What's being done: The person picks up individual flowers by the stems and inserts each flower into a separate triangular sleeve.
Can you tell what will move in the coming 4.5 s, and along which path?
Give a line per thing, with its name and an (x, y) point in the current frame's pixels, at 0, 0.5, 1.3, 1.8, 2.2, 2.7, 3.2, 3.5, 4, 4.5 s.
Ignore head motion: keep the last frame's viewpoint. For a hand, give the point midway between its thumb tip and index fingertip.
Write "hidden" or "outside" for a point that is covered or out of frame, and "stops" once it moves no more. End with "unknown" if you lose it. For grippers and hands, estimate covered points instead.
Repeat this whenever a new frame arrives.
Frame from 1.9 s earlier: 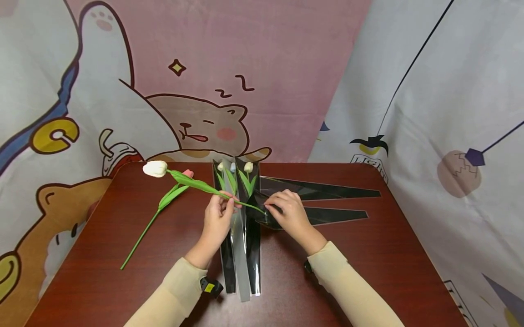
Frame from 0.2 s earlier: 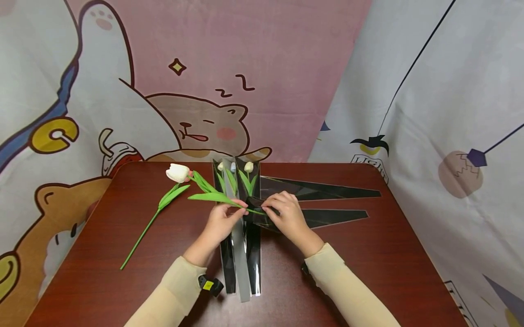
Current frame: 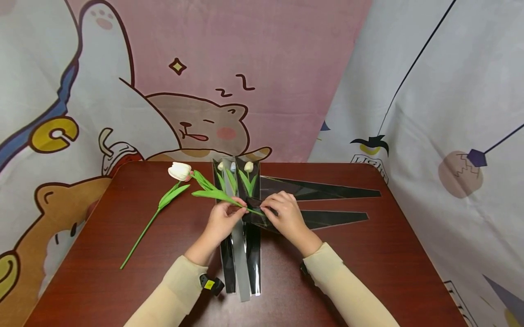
white tulip: (218, 193) (218, 194) (223, 199) (228, 199) (229, 199) (233, 197) (235, 198) (236, 200) (237, 202) (239, 203)
left hand: (248, 208) (244, 204) (246, 207) (243, 205) (240, 199) (237, 194) (225, 196) (228, 194) (227, 194) (223, 194)

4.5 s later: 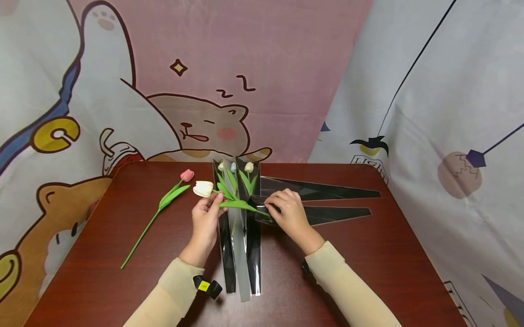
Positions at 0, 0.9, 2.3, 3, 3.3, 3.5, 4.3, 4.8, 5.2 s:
white tulip: (239, 203) (245, 206) (258, 211) (261, 209) (262, 209) (264, 210) (263, 214) stops
black triangular sleeve: (309, 215) (305, 210) (302, 208) stops
left hand: (223, 194) (231, 197) (245, 205) (230, 200) (231, 200) (234, 202) (239, 208) (241, 208) (246, 211)

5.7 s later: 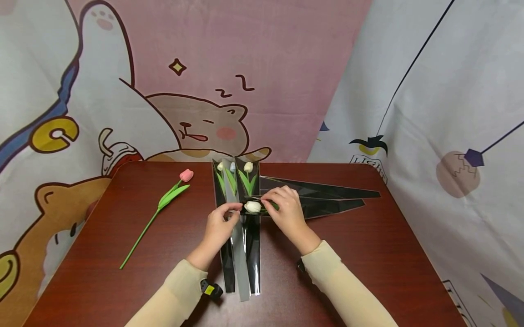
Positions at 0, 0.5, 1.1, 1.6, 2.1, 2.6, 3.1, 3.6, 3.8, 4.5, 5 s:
white tulip: (264, 209) (264, 208) (269, 205) (268, 199) (251, 184) (233, 164) (231, 162) (210, 182) (206, 187) (202, 187) (201, 187)
black triangular sleeve: (301, 208) (301, 208) (293, 207) (287, 204) (263, 194) (242, 179) (225, 195) (209, 218) (207, 223) stops
left hand: (243, 210) (252, 216) (248, 213) (241, 204) (244, 200) (246, 202) (216, 194) (202, 207) (200, 210) (194, 210) (195, 212)
right hand: (264, 201) (264, 199) (277, 190) (290, 199) (280, 189) (262, 182) (238, 192) (222, 205) (218, 211) (219, 217) (244, 208)

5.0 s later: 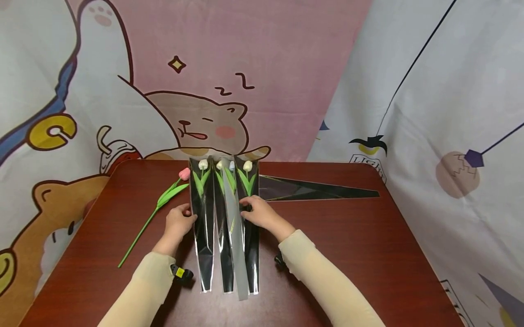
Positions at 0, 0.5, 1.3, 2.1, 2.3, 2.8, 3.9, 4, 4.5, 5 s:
black triangular sleeve: (311, 190) (312, 190) (329, 211) (329, 211) (328, 210) (322, 211) (319, 217) (319, 217) (319, 219) (329, 220)
left hand: (194, 211) (211, 207) (255, 216) (259, 218) (260, 218) (260, 216) (257, 220) (257, 219) (251, 212) (177, 209)
right hand: (243, 207) (285, 202) (285, 210) (279, 208) (280, 209) (277, 208) (275, 210) (275, 210) (274, 211) (285, 211)

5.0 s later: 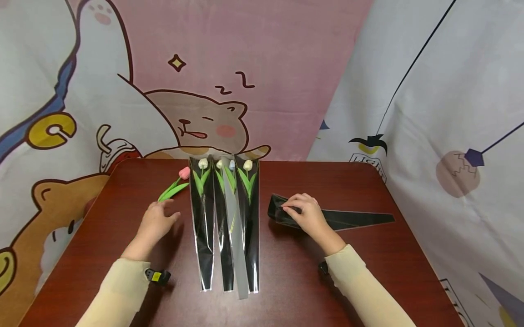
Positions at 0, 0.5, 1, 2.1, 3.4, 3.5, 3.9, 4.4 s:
pink tulip: (162, 199) (160, 202) (158, 203) (142, 172) (188, 188) (189, 187) (196, 189) (200, 189)
black triangular sleeve: (329, 219) (330, 219) (329, 219) (323, 219) (313, 219) stops
left hand: (177, 208) (142, 237) (132, 241) (184, 198) (226, 197) stops
right hand: (285, 210) (287, 210) (285, 211) (277, 209) (264, 208) stops

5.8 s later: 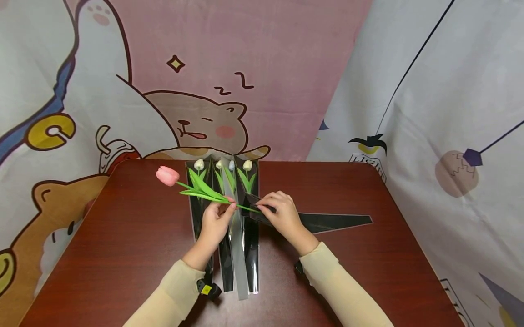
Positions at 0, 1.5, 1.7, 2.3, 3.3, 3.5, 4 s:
pink tulip: (219, 198) (226, 207) (225, 210) (227, 206) (234, 205) (235, 209) (239, 208)
left hand: (236, 203) (235, 206) (234, 207) (230, 207) (219, 201) stops

